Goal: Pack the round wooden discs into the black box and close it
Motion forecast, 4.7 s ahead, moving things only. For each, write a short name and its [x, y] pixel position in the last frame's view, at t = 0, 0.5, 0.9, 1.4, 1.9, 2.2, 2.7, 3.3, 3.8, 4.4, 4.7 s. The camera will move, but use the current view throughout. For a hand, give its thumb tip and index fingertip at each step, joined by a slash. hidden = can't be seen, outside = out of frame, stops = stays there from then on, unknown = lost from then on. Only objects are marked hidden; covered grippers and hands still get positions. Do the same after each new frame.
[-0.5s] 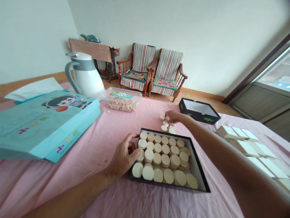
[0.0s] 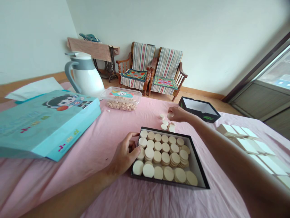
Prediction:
round wooden disc: [170, 115] [162, 152] [158, 154] [166, 147] [167, 153] [151, 135] [141, 133] [147, 134] [148, 136] [157, 138] [156, 139]
right hand: [171, 117]/[169, 115] [166, 156]/[160, 150] [163, 162]/[157, 152] [170, 153]/[166, 148] [169, 157]/[167, 152] [155, 138]/[154, 134] [147, 136]/[146, 132] [154, 137]/[152, 135] [158, 139]/[153, 138] [164, 140]/[159, 137] [162, 138]/[158, 140]

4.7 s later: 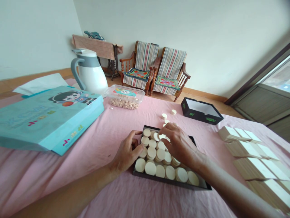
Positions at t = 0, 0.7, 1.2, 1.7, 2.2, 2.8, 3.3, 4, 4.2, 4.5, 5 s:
round wooden disc: hidden hidden hidden hidden [174, 125] [174, 125] [174, 125] [174, 125] [175, 124] [181, 121] hidden
right hand: [165, 137]/[161, 139] [158, 140]/[155, 139] [164, 159]/[159, 152] [175, 142]/[168, 137] [163, 172]/[153, 184] [167, 169]/[153, 175] [183, 152]/[173, 152] [183, 125]/[174, 122] [179, 126]/[174, 126] [180, 122]/[181, 126] [185, 141]/[181, 143]

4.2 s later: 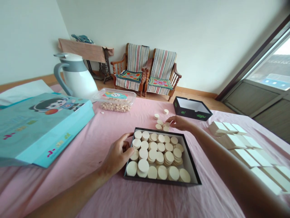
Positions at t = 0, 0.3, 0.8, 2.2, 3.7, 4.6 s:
round wooden disc: [167, 124] [171, 121] hidden [157, 140] hidden hidden
right hand: [172, 125]/[166, 125] [172, 121]/[173, 126] [176, 139]/[172, 142] [163, 141]/[158, 144] [165, 124]/[161, 120] [162, 127]/[159, 121]

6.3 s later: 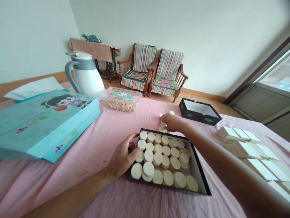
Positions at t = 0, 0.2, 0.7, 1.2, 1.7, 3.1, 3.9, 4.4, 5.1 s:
round wooden disc: [163, 124] [165, 122] [186, 143] [183, 144] stops
right hand: [166, 127]/[161, 124] [167, 125]/[164, 121] [187, 145]/[184, 139] [186, 147]/[183, 139] [195, 155]/[190, 154] [194, 157]/[188, 153] [194, 153]/[188, 153] [184, 165]/[182, 160] [189, 132]/[186, 130]

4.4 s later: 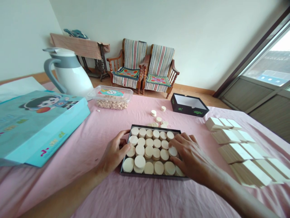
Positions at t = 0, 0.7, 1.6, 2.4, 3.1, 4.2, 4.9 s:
round wooden disc: [159, 119] [159, 119] [158, 119] [178, 141] [174, 143] stops
right hand: [173, 156]/[171, 151] [177, 125]/[175, 123] [158, 121]/[156, 118] [179, 144]/[176, 141] [169, 145]/[164, 139] [184, 148]/[177, 148] [179, 157]/[172, 151]

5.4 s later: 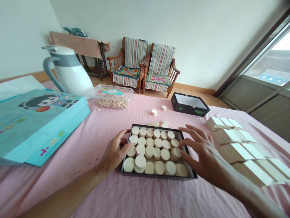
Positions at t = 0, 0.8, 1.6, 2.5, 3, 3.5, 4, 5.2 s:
round wooden disc: [164, 107] [164, 107] [164, 107] [164, 107] [162, 108] [169, 109] [157, 139] [157, 149]
right hand: [183, 151]/[180, 149] [177, 155]/[172, 150] [180, 154]/[183, 150] [168, 112]/[165, 108] [165, 110]/[162, 109] [169, 111]/[169, 110] [160, 145]/[155, 142] [161, 154]/[158, 152]

